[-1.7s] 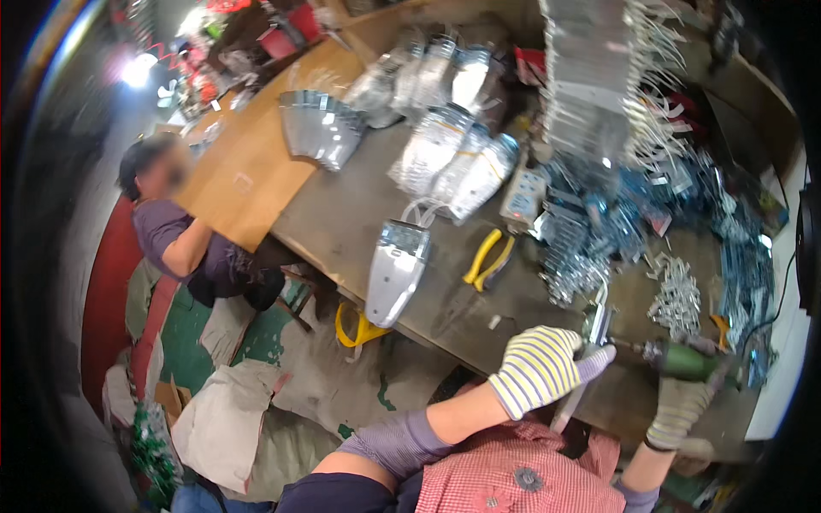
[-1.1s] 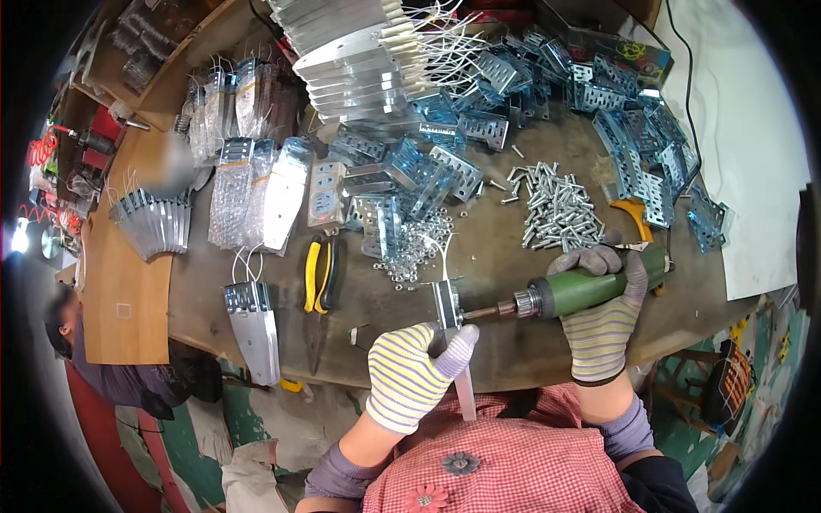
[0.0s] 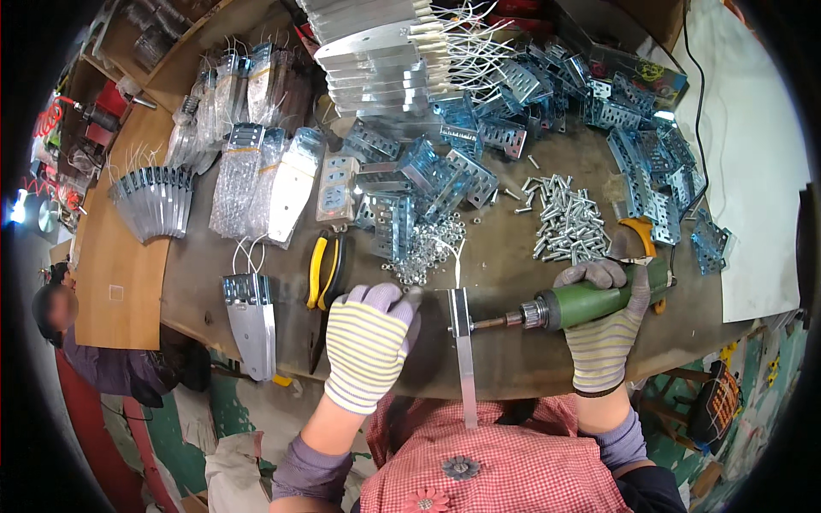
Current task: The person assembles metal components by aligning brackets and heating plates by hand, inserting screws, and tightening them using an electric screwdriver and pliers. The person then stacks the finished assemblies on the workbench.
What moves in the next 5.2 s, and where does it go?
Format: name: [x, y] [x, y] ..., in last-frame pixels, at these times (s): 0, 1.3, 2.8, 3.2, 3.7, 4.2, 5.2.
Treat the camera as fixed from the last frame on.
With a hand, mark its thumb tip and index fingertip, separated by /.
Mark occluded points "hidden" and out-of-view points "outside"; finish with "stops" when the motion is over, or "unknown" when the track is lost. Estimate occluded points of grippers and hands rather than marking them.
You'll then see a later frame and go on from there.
green electric screwdriver: [593, 298] hidden [589, 298] [588, 298] [587, 301] [602, 337] [607, 314]
yellow and black pliers: [325, 285] [325, 285] [411, 336] [405, 334] [313, 256] [327, 292] [327, 292]
heating plate assembly with brackets: [463, 346] [461, 347] [471, 359] [471, 359] [471, 359] [444, 371] [463, 331]
left hand: [411, 316]/[413, 300] [443, 334]/[432, 323] [457, 313]/[436, 227] [475, 323]/[461, 279] [326, 266]/[307, 253] [414, 313]/[441, 289] [455, 391]/[455, 324]

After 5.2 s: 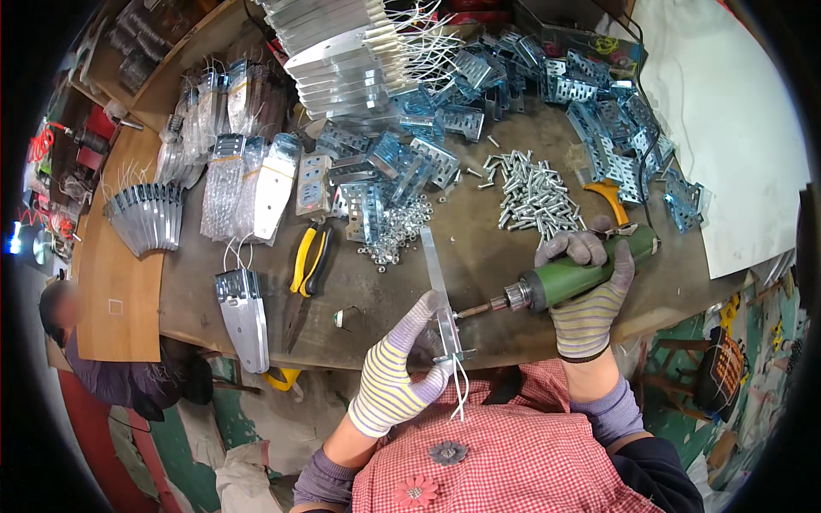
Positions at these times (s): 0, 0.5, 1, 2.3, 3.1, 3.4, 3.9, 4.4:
yellow and black pliers: [305, 272] [305, 272] [305, 272] [305, 272] [285, 246] [337, 291] [362, 291] [372, 274]
left hand: [439, 365]/[430, 297] [446, 371]/[437, 295] [377, 282]/[377, 272] [434, 335]/[424, 330] [298, 270]/[281, 259] [379, 301]/[318, 206] [400, 288]/[357, 199] [437, 275]/[401, 190]

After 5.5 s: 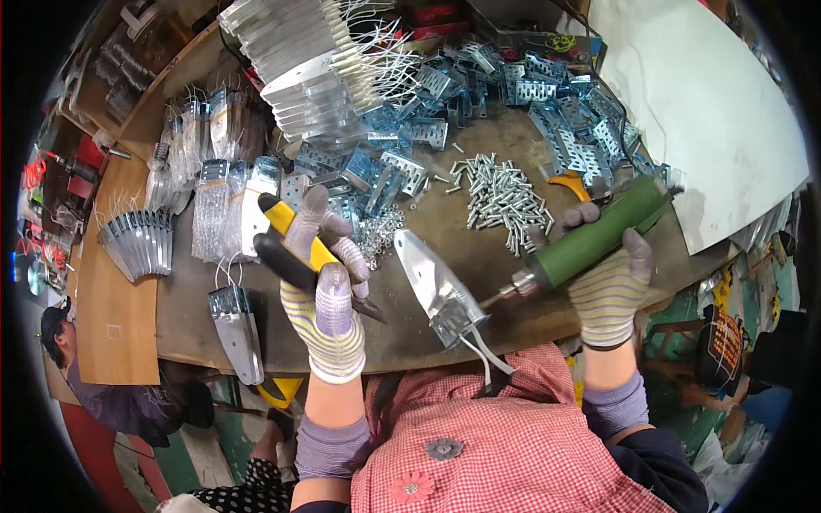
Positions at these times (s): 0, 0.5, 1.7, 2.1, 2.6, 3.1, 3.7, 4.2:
green electric screwdriver: [593, 241] [628, 176] [637, 203] stops
yellow and black pliers: [310, 263] [341, 262] [635, 274] [627, 269] [575, 276] [501, 359] [488, 378] [510, 395]
heating plate assembly with brackets: [436, 290] [436, 290] hidden hidden [408, 385] [412, 420] [426, 434] [434, 440]
left hand: [336, 266]/[314, 193] [325, 266]/[367, 237] [407, 293]/[456, 242] [404, 323]/[446, 271] [397, 386]/[397, 347] [379, 409]/[403, 366] [403, 421]/[427, 387] [421, 422]/[445, 392]
right hand: [635, 225]/[604, 197] [631, 201]/[643, 156] [620, 329]/[616, 272] [605, 327]/[608, 287] [562, 341]/[550, 285] [522, 346]/[512, 332] [511, 346]/[487, 345] [532, 377]/[521, 352]

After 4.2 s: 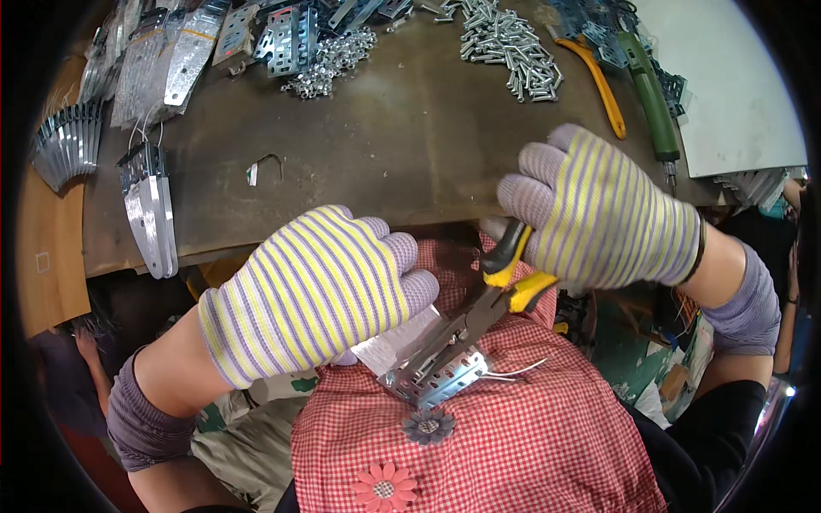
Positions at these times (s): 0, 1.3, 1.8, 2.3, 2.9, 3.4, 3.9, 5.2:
yellow and black pliers: [503, 285] [524, 239] [241, 146] [216, 135] stops
heating plate assembly with brackets: [408, 353] [362, 306] [228, 322] [87, 195] hidden hidden hidden [116, 217]
heating plate with white wires: hidden hidden hidden hidden hidden hidden outside [385, 79]
left hand: [381, 323]/[415, 277] [346, 289]/[355, 245] [210, 334]/[238, 294] [110, 182]/[61, 195] unknown
right hand: [533, 262]/[523, 223] [530, 214]/[522, 173] [257, 114]/[248, 104] [380, 205]/[342, 196] [416, 167]/[395, 143] [407, 156]/[396, 134] outside [413, 170]/[463, 20]

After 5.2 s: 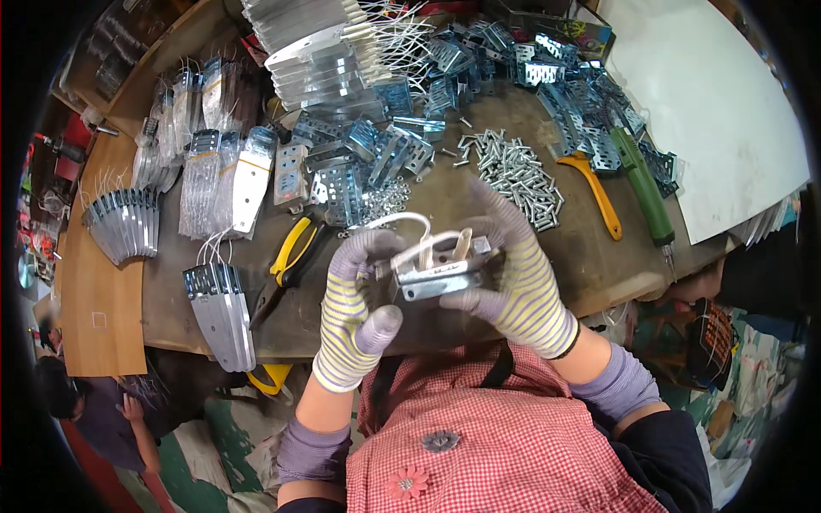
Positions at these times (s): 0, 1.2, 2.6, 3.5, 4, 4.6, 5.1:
green electric screwdriver: [643, 187] [641, 176] [562, 141] [530, 145] [544, 172] [662, 111] [642, 171]
heating plate with white wires: [423, 254] [435, 335] [432, 333] [438, 329] [437, 330] [437, 330] [437, 322]
perforated metal bracket: [440, 280] [457, 315] [461, 319] [470, 316] [471, 316] [469, 315] [454, 297]
left hand: [398, 318]/[380, 236] [440, 315]/[435, 296] [443, 313]/[434, 313] [460, 313]/[451, 310] [458, 312]/[451, 304] [456, 310]/[450, 308] [441, 314]/[427, 294]
right hand: [446, 313]/[475, 190] [642, 207]/[657, 165] [471, 201]/[475, 145] [579, 210]/[450, 133] [578, 213]/[477, 163] [726, 101]/[584, 47] [636, 182]/[654, 160]

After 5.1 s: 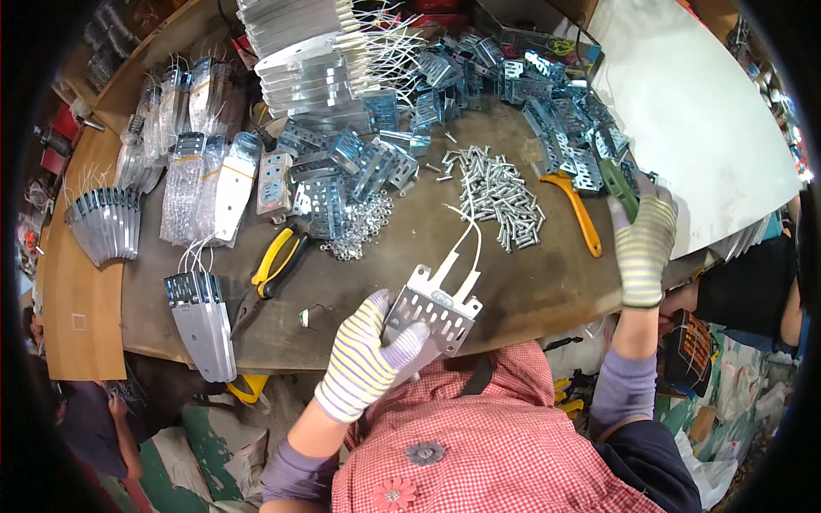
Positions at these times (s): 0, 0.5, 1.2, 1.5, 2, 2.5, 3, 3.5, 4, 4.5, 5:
green electric screwdriver: [621, 190] [625, 215] [625, 215] [625, 215] [625, 215] [625, 215] [625, 215] [625, 215] [625, 215] [618, 204] [571, 231]
heating plate with white wires: [417, 336] [413, 332] [393, 356] [392, 347] [385, 340] [392, 344] [386, 340] [399, 339] [412, 373] [377, 342] [394, 343]
perforated metal bracket: [434, 312] [422, 288] [386, 305] [380, 296] [374, 290] [385, 292] [376, 288] [392, 288] [383, 293] [375, 297] [384, 290]
small silver screw: hidden hidden hidden hidden [418, 295] [416, 300] [410, 298] [426, 300] [416, 311] [407, 320] hidden
left hand: [421, 328]/[407, 308] [416, 346]/[382, 296] [359, 324]/[403, 322] [357, 323]/[396, 309] [354, 316]/[389, 311] [370, 322]/[398, 322] [356, 317]/[395, 306] [373, 315]/[405, 316] [385, 325]/[395, 312] [341, 308]/[371, 311] [398, 310]/[360, 341]
right hand: [614, 200]/[633, 179] [445, 280]/[446, 264] [479, 213]/[466, 199] [449, 218]/[443, 211] [427, 302]/[425, 288] [430, 317]/[427, 301] [469, 204]/[463, 194] [425, 272]/[421, 249] [390, 325]/[388, 306] [618, 232]/[638, 192] [627, 211]/[568, 184]

